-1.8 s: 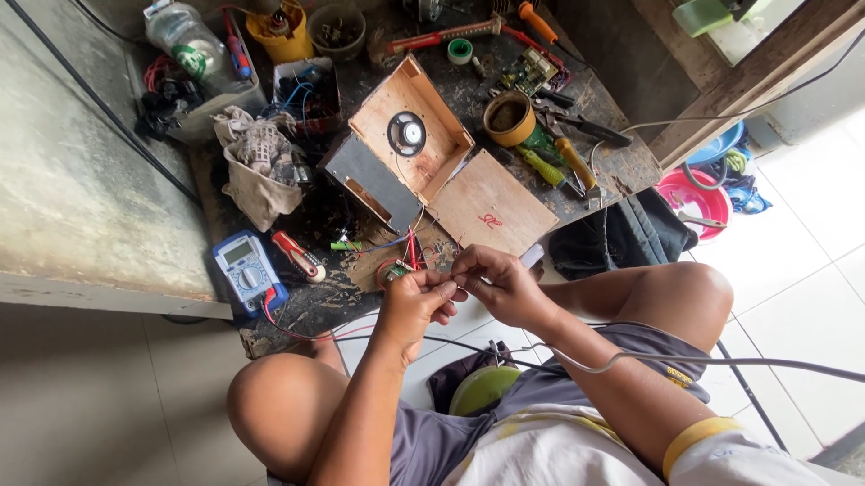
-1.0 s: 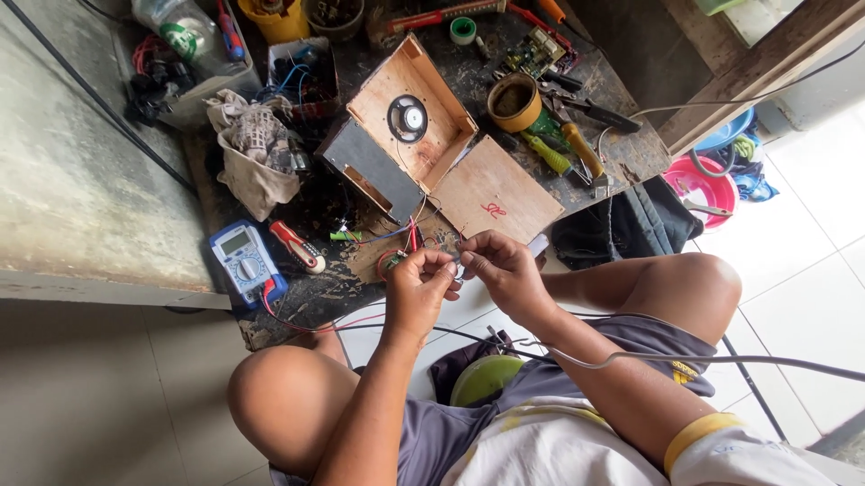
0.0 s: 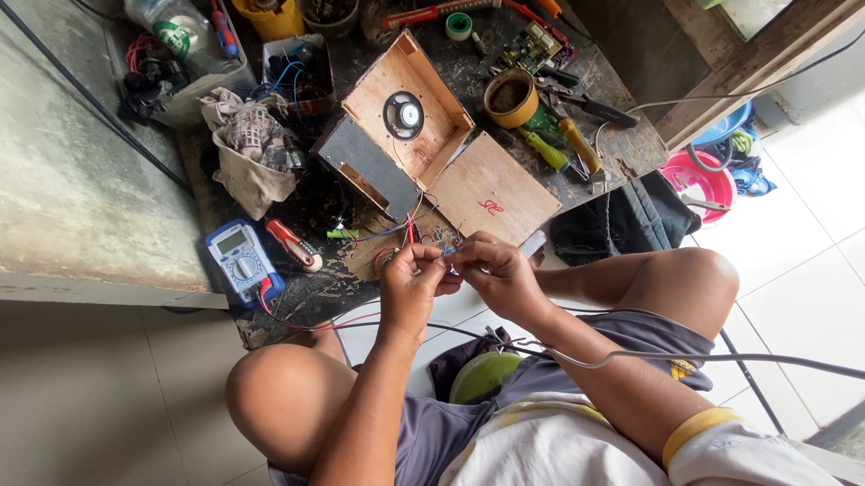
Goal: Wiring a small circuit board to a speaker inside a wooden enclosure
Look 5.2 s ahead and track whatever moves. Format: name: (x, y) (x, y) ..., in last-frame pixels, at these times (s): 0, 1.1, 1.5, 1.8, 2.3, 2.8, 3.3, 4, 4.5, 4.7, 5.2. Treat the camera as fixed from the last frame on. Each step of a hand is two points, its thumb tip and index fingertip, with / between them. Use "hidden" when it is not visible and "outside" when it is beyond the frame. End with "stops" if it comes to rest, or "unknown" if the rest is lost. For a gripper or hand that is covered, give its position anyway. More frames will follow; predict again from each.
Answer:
small green circuit board with red display: (388, 259) (388, 259) (388, 259) (388, 259) (388, 259) (388, 259) (388, 259) (417, 258) (411, 240) (409, 238) (399, 251)
tiny blue electronic module: (449, 252) (461, 250) (457, 249) (459, 245) (418, 167) hidden hidden hidden hidden hidden hidden
white power cable: (595, 364) (590, 365) (593, 363) (597, 357) (596, 313) stops
left hand: (442, 261)/(442, 256) (451, 259)/(453, 249) (449, 258)/(450, 251) (445, 256)/(446, 250) (421, 247)/(397, 223) (366, 244)/(335, 221) (378, 255)/(365, 238) (425, 276)/(399, 253) (432, 254)/(404, 228) (434, 244)/(402, 218) (435, 250)/(397, 215)
right hand: (456, 269)/(448, 261) (462, 253)/(464, 245) (459, 258)/(463, 246) (459, 250)/(462, 245) (408, 169)/(417, 170) (342, 73)/(333, 59) (589, 175)/(583, 168) (602, 240)/(594, 233) (587, 228)/(578, 219) (552, 222)/(544, 214) (421, 247)/(418, 241)

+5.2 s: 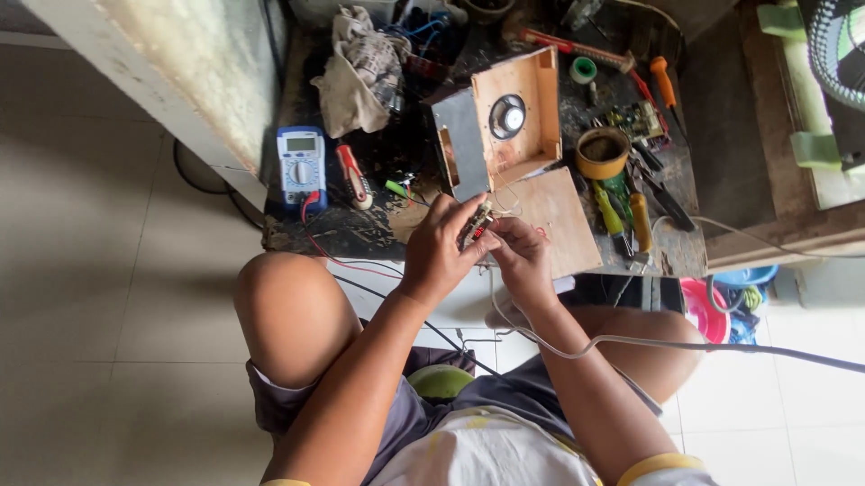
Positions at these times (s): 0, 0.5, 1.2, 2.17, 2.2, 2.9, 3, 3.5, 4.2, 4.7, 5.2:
small green circuit board with red display: (476, 225) (498, 223) (500, 214) (522, 233) (523, 230) (539, 129) (538, 121) (539, 113) (532, 109) stops
white power cable: (574, 355) (561, 342) (547, 348) (562, 399) (564, 398) (580, 326) (568, 321) (557, 299) stops
left hand: (499, 243)/(484, 194) (498, 238)/(510, 204) (496, 227)/(497, 211) (504, 237)/(509, 226) (503, 237)/(507, 226) (526, 154)/(523, 142) (526, 145)/(520, 136) (524, 136)/(524, 131) (507, 133)/(513, 132) (517, 143)/(521, 139) (514, 139)/(516, 135)
right hand: (484, 234)/(484, 228) (495, 230)/(500, 233) (491, 234)/(496, 231) (504, 245)/(506, 243) (505, 244)/(505, 242) (524, 157)/(522, 149) (522, 149)/(520, 143) (524, 142)/(522, 142) (527, 141)/(526, 138) (525, 144)/(522, 142) (520, 147)/(517, 143)

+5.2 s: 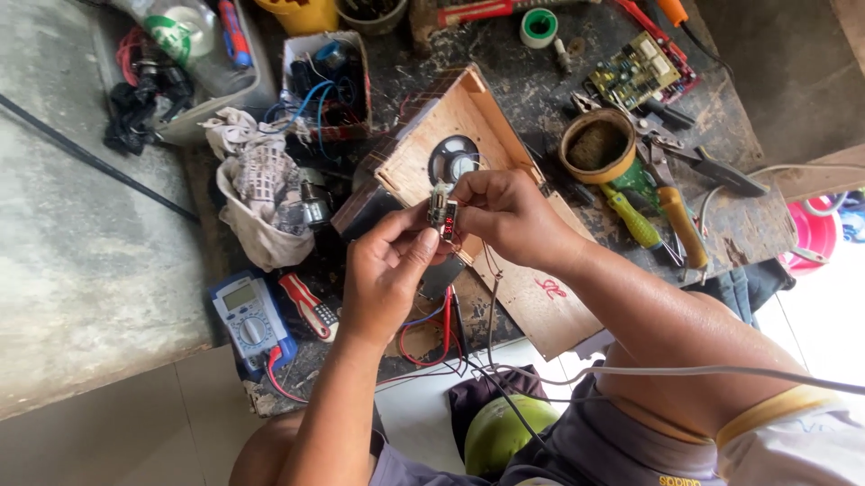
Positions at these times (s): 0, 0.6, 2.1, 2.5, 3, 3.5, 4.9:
small green circuit board with red display: (443, 216) (438, 224) (394, 234) (352, 235) (297, 234) (291, 241) (319, 252)
thin red wire: hidden hidden (462, 195) (453, 223) (437, 219) (427, 214) (430, 222)
left hand: (438, 232)/(442, 209) (430, 242)/(432, 214) (381, 255)/(386, 209) (341, 261)/(345, 214) (288, 263)/(288, 227) (282, 265)/(282, 233) (302, 269)/(308, 233)
right hand: (456, 223)/(448, 220) (452, 230)/(438, 229) (493, 171)/(479, 161) (479, 213)/(469, 209) (464, 210)/(454, 206) (443, 226)/(440, 227) (443, 229)/(430, 217)

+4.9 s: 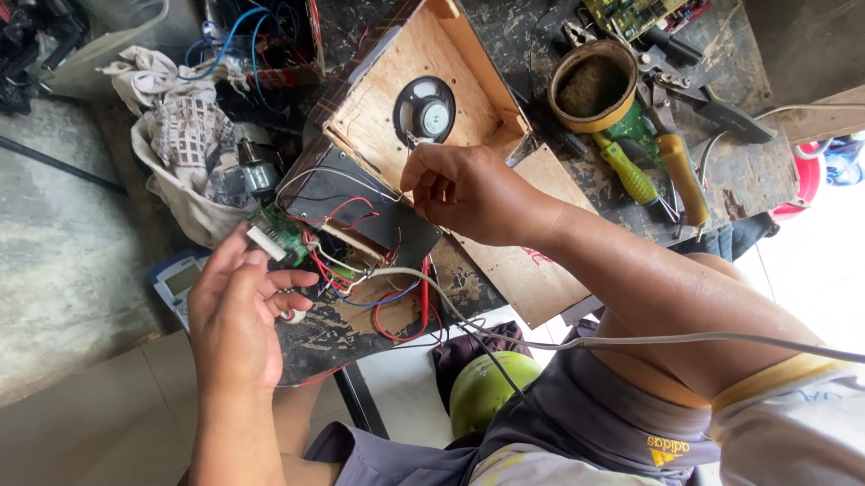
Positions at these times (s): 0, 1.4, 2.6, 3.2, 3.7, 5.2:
metal snips with yellow and black handles: (660, 93) (660, 93) (660, 93) (660, 93) (704, 94) (483, 186)
thin red wire: (407, 200) (429, 213) (462, 186) (422, 173) (398, 163) (394, 162)
left hand: (257, 261)/(263, 215) (408, 216)/(410, 205) (450, 201)/(452, 198) (411, 197)/(420, 177) (400, 184)/(403, 175) (397, 182)/(401, 188)
right hand: (422, 208)/(406, 194) (469, 233)/(452, 223) (475, 182)/(473, 182) (635, 179)/(667, 87) (691, 170)/(735, 71) (531, 242)/(509, 142)

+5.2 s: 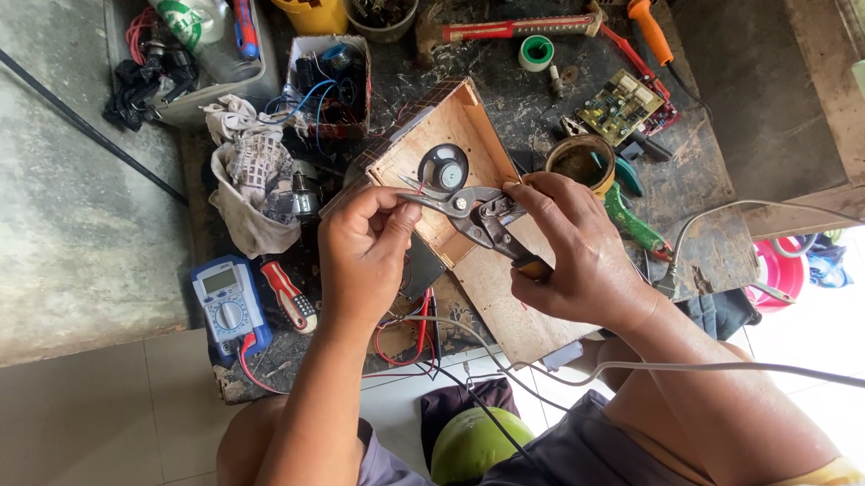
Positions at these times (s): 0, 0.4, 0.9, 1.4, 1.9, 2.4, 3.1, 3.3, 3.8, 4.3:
metal snips with yellow and black handles: (484, 216) (484, 217) (477, 219) (474, 232) (483, 232) (478, 225) (469, 233) (471, 232) (474, 233) (479, 224)
thin red wire: (416, 190) (422, 199) (417, 196) (423, 204) (430, 206) (422, 204) stops
right hand: (521, 273)/(508, 185) (520, 266)/(510, 181) (512, 263)/(500, 188) (504, 292)/(487, 212) (513, 297)/(495, 214) (505, 273)/(502, 191) (491, 300)/(484, 214) (492, 302)/(482, 212) (495, 302)/(483, 215) (500, 278)/(501, 195)

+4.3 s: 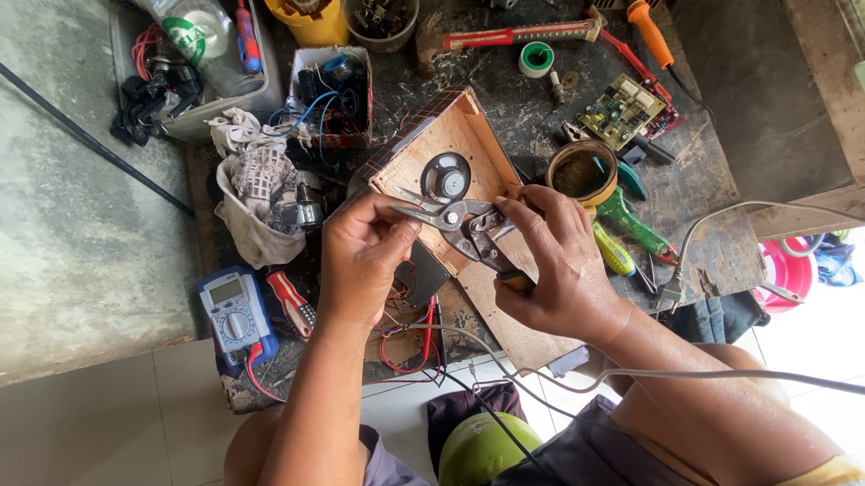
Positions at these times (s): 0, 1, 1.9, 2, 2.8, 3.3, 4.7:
metal snips with yellow and black handles: (477, 227) (474, 239) (582, 180) (636, 142) (631, 171) (643, 153) (643, 153)
thin red wire: (420, 212) (428, 222) (422, 210) (424, 213) (452, 214) (459, 222) (452, 194)
left hand: (419, 221)/(418, 214) (418, 225)/(419, 226) (418, 221)/(422, 221) (419, 229)/(423, 226) (443, 223)/(449, 228) (452, 229)/(455, 228) (445, 190)/(443, 206)
right hand: (500, 280)/(499, 197) (504, 305)/(482, 223) (563, 258)/(572, 163) (618, 212)/(641, 124) (614, 225)/(652, 151) (479, 222)/(467, 209) (458, 202)/(455, 195)

